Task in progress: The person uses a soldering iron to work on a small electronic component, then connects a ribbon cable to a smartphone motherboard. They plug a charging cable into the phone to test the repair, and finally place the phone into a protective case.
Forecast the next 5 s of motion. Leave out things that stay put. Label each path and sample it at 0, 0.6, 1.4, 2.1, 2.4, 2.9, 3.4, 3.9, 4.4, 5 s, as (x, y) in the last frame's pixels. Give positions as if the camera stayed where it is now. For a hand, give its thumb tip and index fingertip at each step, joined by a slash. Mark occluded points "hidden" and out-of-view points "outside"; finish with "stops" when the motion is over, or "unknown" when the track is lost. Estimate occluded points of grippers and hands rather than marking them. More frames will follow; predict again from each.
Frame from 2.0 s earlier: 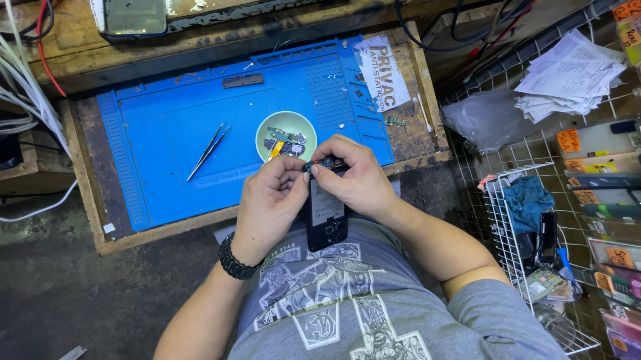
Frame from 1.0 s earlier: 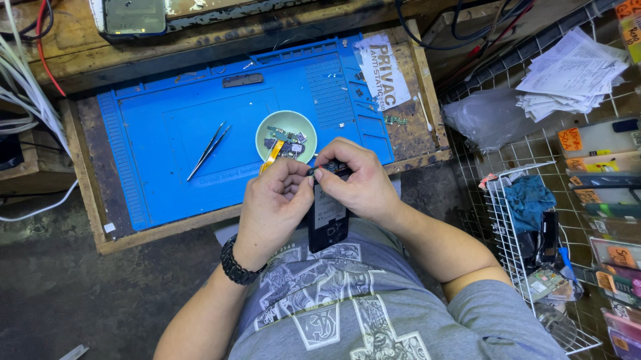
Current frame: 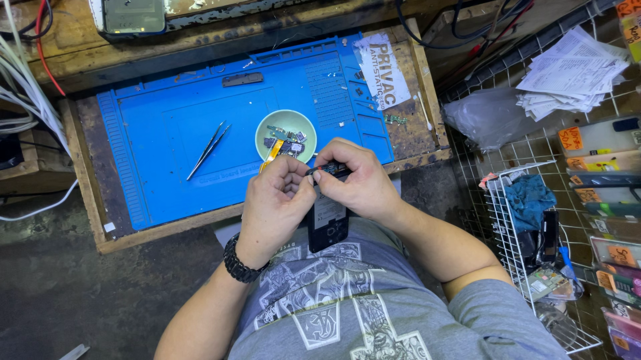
left hand: (315, 177)/(310, 179) (302, 177)/(304, 171) (308, 177)/(308, 172) (307, 177)/(308, 174) (308, 179)/(307, 176) (311, 180)/(308, 178) (313, 181)/(308, 181) (311, 181)/(308, 167) (310, 180)/(306, 172) (304, 176)/(302, 165)

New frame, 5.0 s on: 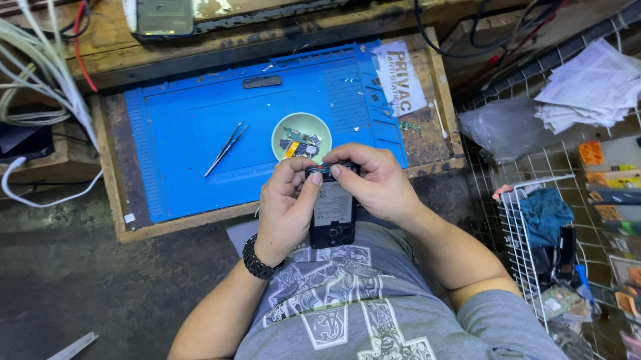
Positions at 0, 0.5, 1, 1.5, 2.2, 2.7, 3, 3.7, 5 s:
opened smartphone: (333, 205) (319, 193) (314, 183) (202, 180) (174, 177) (176, 189) (186, 192) (198, 206) (200, 178)
metal tweezers: (226, 149) (226, 149) (226, 149) (226, 149) (221, 152) (246, 113) (253, 109) stops
green bowl of parts: (301, 139) (301, 139) (301, 139) (301, 139) (301, 139) (301, 139) (301, 139) (291, 141) (321, 86)
orange ribbon cable: (290, 151) (290, 151) (290, 151) (290, 151) (290, 151) (290, 151) (264, 195) hidden (298, 75)
left hand: (318, 177)/(317, 166) (324, 190)/(303, 163) (325, 204)/(299, 159) (223, 192)/(187, 149) (187, 197)/(171, 147) (198, 209)/(175, 161) (209, 215)/(185, 165) (226, 236)/(206, 198) (219, 201)/(226, 158)
right hand: (334, 171)/(327, 161) (326, 165)/(322, 154) (324, 159)/(321, 149) (316, 165)/(310, 152) (230, 144)/(230, 144) (257, 134)/(253, 125) (276, 197)/(266, 191) (286, 167)/(280, 160) (306, 118)/(318, 73)

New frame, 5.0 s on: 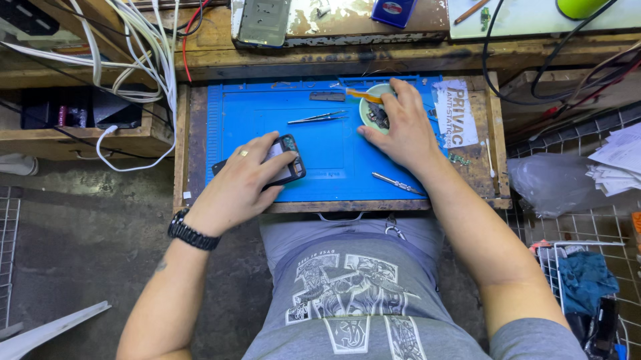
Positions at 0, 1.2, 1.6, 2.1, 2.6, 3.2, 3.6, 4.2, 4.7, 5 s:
green bowl of parts: (382, 108) (369, 112) (365, 111) (368, 111) (365, 111) (374, 110) stops
bunch of charging cables: hidden hidden hidden hidden (152, 207) (194, 175) (210, 177) (232, 163) (238, 154) (217, 159)
left hand: (277, 189)/(293, 153) (271, 179)/(274, 144) (181, 186)/(177, 178) (238, 164)/(238, 157) (149, 214)/(148, 209) (139, 168)/(160, 153) (123, 171)/(155, 149) (132, 169)/(168, 149) (134, 171)/(171, 147) (136, 180)/(170, 150)
right hand: (362, 133)/(382, 97) (359, 134)/(377, 92) (361, 125)/(379, 92) (362, 128)/(376, 99) (357, 125)/(365, 98) (228, 198)/(209, 178) (264, 187)/(239, 179) (341, 154)/(322, 143) (344, 148)/(324, 137) (328, 188)/(317, 191)

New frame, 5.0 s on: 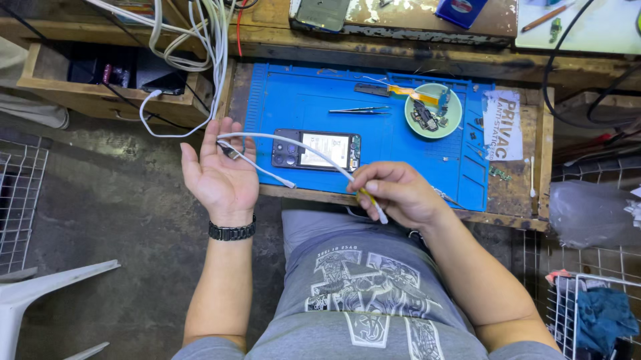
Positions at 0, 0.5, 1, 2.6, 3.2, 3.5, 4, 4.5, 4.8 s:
bunch of charging cables: (262, 138) (241, 172) (203, 197) hidden hidden hidden hidden hidden hidden
white charging cable: (168, 136) (168, 136) (168, 136) (178, 139) (192, 140) (252, 135) (299, 93) (300, 106) (282, 122)
left hand: (179, 146)/(214, 121) (200, 155)/(210, 141) (196, 168)/(189, 170) (155, 93)/(147, 99) (216, 162)/(216, 150) (296, 158)/(291, 141) (347, 181)/(360, 147) (348, 174)/(366, 149) (335, 164)/(335, 140)
right hand: (370, 185)/(357, 186) (333, 247)/(319, 235) (331, 255)/(316, 235) unknown

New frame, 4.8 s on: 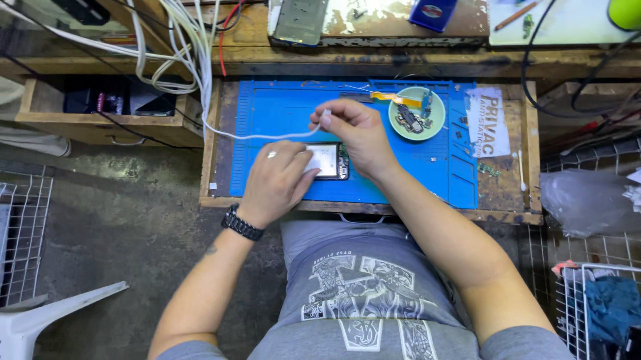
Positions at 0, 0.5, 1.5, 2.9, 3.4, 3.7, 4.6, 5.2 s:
white charging cable: (260, 137) (178, 157) (169, 151) (175, 144) (176, 143) (175, 142) (164, 146) (167, 142)
left hand: (316, 173)/(313, 150) (196, 172)/(193, 165) (132, 119)/(133, 124) (149, 117)/(147, 122) (151, 112)/(149, 115) (148, 110)/(146, 113) (145, 119)/(142, 124) (148, 118)/(130, 116)
right hand: (323, 120)/(318, 112) (280, 162)/(274, 156) (237, 205)/(231, 196) (170, 121)/(173, 116) (166, 120)/(173, 118) (164, 118)/(166, 113) (164, 126)/(162, 112) (178, 134)/(170, 118)

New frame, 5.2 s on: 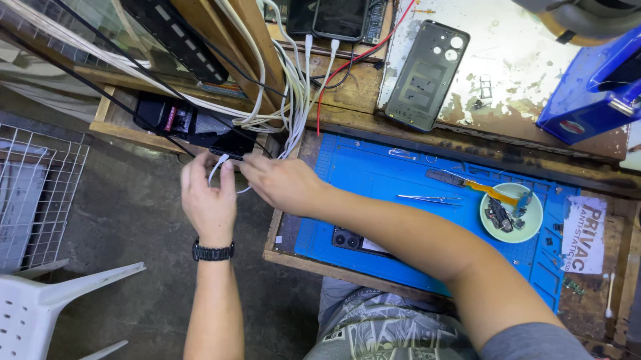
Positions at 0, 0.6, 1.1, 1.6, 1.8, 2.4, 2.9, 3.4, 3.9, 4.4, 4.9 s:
bunch of charging cables: hidden hidden hidden hidden hidden hidden (238, 239) (278, 271) (324, 255) (334, 258) (295, 315)
white charging cable: (240, 190) (226, 200) stops
left hand: (227, 164)/(208, 157) (276, 198)/(267, 189) (288, 187)/(299, 181) (302, 185)/(306, 181) (305, 185)/(309, 181) (304, 192)/(306, 188) (242, 233)/(247, 239) (254, 238)/(261, 239) (249, 220)/(253, 219) (245, 225)/(252, 228) (245, 270)/(238, 264)
right hand: (255, 186)/(250, 167) (346, 167)/(341, 151) (345, 158)/(339, 143) (399, 208)/(391, 190) (415, 230)/(408, 210) (434, 243)/(427, 225) (422, 266)/(410, 255) (307, 313)/(286, 307) (479, 292)/(423, 276) (477, 308)/(432, 278) outside

